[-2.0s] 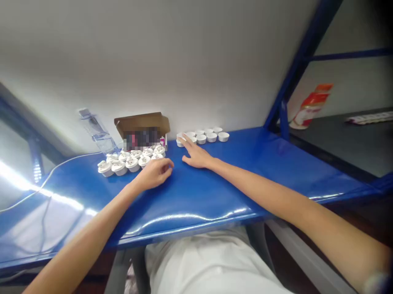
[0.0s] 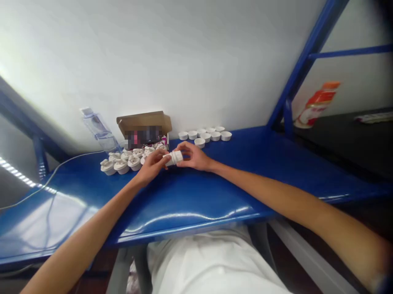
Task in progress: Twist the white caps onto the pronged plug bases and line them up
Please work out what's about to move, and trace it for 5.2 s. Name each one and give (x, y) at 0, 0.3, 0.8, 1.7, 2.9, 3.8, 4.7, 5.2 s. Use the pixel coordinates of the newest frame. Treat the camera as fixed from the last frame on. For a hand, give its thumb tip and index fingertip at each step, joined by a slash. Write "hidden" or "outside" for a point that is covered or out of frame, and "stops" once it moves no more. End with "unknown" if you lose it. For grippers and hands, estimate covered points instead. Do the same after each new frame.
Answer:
white round cap: (177, 157) (179, 157) (179, 158) (179, 158) (179, 160) (178, 144) (172, 133) (172, 133)
white pronged plug base: (170, 159) (170, 160) (170, 160) (171, 161) (169, 158) (178, 152) (172, 139) (172, 139)
left hand: (172, 156)/(170, 156) (173, 159)/(170, 156) (173, 161)/(169, 156) (175, 165)/(170, 157) (177, 166)/(172, 154) (180, 173)/(179, 172) (176, 171)/(175, 170) (164, 156)/(163, 140)
right hand: (178, 167)/(179, 152) (175, 162)/(179, 155) (177, 164)/(176, 155) (177, 161)/(176, 157) (176, 150)/(173, 160) (178, 147)/(179, 145) (196, 148)/(193, 145) (202, 149)/(193, 145)

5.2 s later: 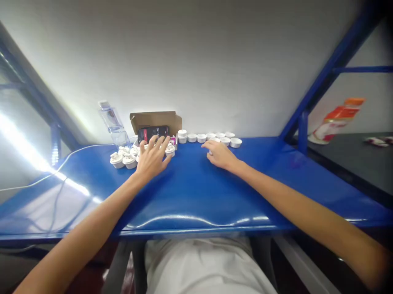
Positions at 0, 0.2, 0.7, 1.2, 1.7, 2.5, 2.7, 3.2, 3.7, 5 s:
white round cap: hidden (206, 160) (195, 159) (191, 152) (188, 160) (191, 156) (191, 155) (191, 159) stops
white pronged plug base: (171, 150) (172, 150) (184, 165) (186, 166) (185, 168) (181, 158) (181, 158) (181, 160) stops
left hand: (172, 155)/(173, 139) (176, 158)/(177, 144) (188, 169)/(186, 152) (190, 174)/(189, 159) (190, 173)/(188, 156) (188, 164)/(184, 154) (188, 163)/(186, 153) (188, 167)/(187, 156) (188, 167)/(187, 159) (184, 156)/(185, 163)
right hand: (210, 153)/(201, 148) (204, 154)/(197, 150) (204, 161)/(197, 154) (196, 158)/(194, 148) (190, 168)/(185, 153) (195, 166)/(191, 153) (194, 164)/(192, 153) (193, 167)/(191, 155) (189, 164)/(190, 160) (191, 168)/(184, 157)

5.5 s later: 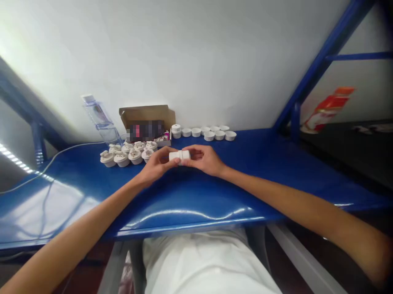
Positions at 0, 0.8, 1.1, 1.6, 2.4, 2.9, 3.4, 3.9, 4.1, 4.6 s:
white round cap: (185, 156) (184, 158) (184, 158) (186, 158) (187, 157) (190, 149) (177, 132) stops
white pronged plug base: (175, 157) (174, 160) (173, 160) (175, 159) (176, 157) (183, 155) (177, 139) stops
white round cap: (187, 132) (187, 132) (187, 132) (187, 132) (187, 132) (187, 132) (187, 143) (186, 152) (194, 163) (183, 150)
white pronged plug base: (147, 155) (147, 155) (147, 155) (147, 155) (147, 155) (147, 155) (147, 155) (148, 155) (148, 154) (175, 165)
left hand: (182, 161)/(180, 155) (177, 148)/(180, 161) (176, 146)/(179, 164) (182, 152)/(180, 161) (183, 159)/(180, 155) (185, 165)/(183, 160) (182, 171)/(184, 169) (160, 155)/(157, 147) (156, 154)/(152, 150) (183, 171)/(181, 150)
right hand: (182, 163)/(181, 153) (190, 163)/(180, 166) (191, 165)/(180, 170) (182, 164)/(184, 155) (184, 157)/(185, 158) (186, 154)/(189, 144) (177, 139)/(180, 127) (188, 148)/(185, 148) (194, 152)/(190, 155) (183, 159)/(182, 145)

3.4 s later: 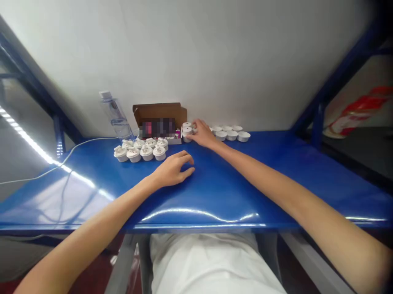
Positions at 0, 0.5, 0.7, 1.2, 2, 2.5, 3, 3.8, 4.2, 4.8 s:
white round cap: (197, 141) (197, 150) (204, 161) (195, 148) (198, 156) (198, 155) (199, 153) (196, 126) stops
white pronged plug base: (159, 153) (159, 151) (159, 151) (188, 163) (186, 157) (189, 157) (191, 156) (196, 133) stops
white round cap: (207, 130) (207, 130) (207, 130) (207, 130) (207, 130) (207, 130) (207, 130) (205, 138) (204, 141) (204, 162)
white pronged plug base: (162, 144) (162, 144) (162, 144) (162, 144) (162, 144) (162, 144) (162, 144) (162, 144) (162, 144) (182, 155)
left hand: (192, 170)/(194, 167) (170, 152)/(167, 144) (166, 151)/(162, 146) (192, 170)/(192, 148) (191, 159)/(192, 155) (194, 161)/(191, 155) (192, 164)/(192, 158) (189, 170)/(186, 169) (181, 156)/(181, 149) (182, 157)/(186, 149)
right hand: (187, 137)/(190, 125) (198, 147)/(194, 146) (204, 151)/(200, 154) (194, 157)/(193, 143) (197, 167)/(196, 151) (195, 160)/(195, 150) (197, 154)/(195, 157) (196, 129)/(198, 126) (207, 143)/(201, 138) (210, 167)/(196, 155)

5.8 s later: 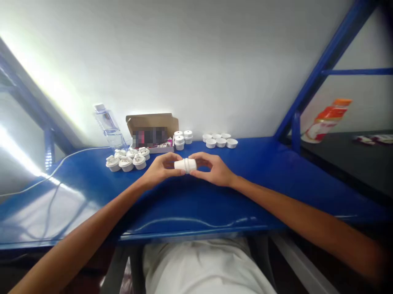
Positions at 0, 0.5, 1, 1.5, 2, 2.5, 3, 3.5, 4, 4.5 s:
white round cap: (191, 165) (193, 169) (192, 168) (196, 169) (197, 168) (198, 149) (189, 139) stops
white pronged plug base: (181, 167) (183, 170) (182, 168) (185, 170) (187, 169) (197, 156) (189, 146) stops
white round cap: (211, 143) (211, 143) (211, 143) (211, 143) (211, 143) (206, 151) (202, 158) (198, 164) (194, 166) (193, 168)
white pronged plug base: (144, 153) (144, 153) (144, 153) (144, 153) (144, 153) (144, 153) (150, 155) (156, 157) (172, 153) (177, 160)
left hand: (185, 171)/(182, 163) (189, 178)/(186, 166) (186, 163)/(184, 164) (190, 177)/(190, 170) (193, 177)/(190, 163) (189, 177)/(189, 167) (160, 159)/(157, 151) (156, 155)/(158, 153) (175, 166)/(172, 154) (181, 168)/(180, 155)
right hand: (192, 174)/(189, 160) (191, 166)/(191, 170) (190, 177)/(189, 162) (193, 158)/(191, 171) (194, 159)/(194, 170) (195, 153)/(197, 148) (201, 145)/(199, 137) (198, 158)/(196, 159) (193, 170)/(186, 161) (191, 174)/(181, 161)

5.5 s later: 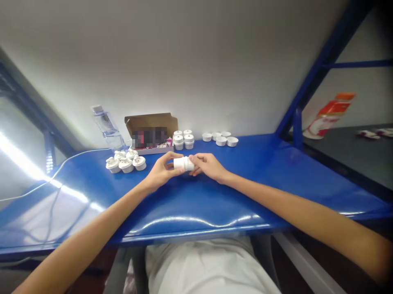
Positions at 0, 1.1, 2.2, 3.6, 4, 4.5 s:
white round cap: (190, 163) (190, 164) (191, 160) (197, 133) stops
white pronged plug base: (179, 164) (181, 164) (181, 163) (197, 140) stops
white round cap: (207, 136) (207, 136) (207, 136) (205, 142) (204, 162) (188, 159)
white pronged plug base: (139, 163) (139, 163) (139, 163) hidden (167, 168) (183, 173)
left hand: (186, 169)/(183, 160) (188, 172)/(183, 161) (186, 164)/(185, 162) (149, 166)/(148, 156) (174, 174)/(176, 162) (188, 183)/(186, 159)
right hand: (188, 157)/(189, 164) (191, 165)/(190, 150) (191, 160)/(189, 157) (204, 142)/(201, 138) (209, 158)/(200, 155) (191, 167)/(188, 157)

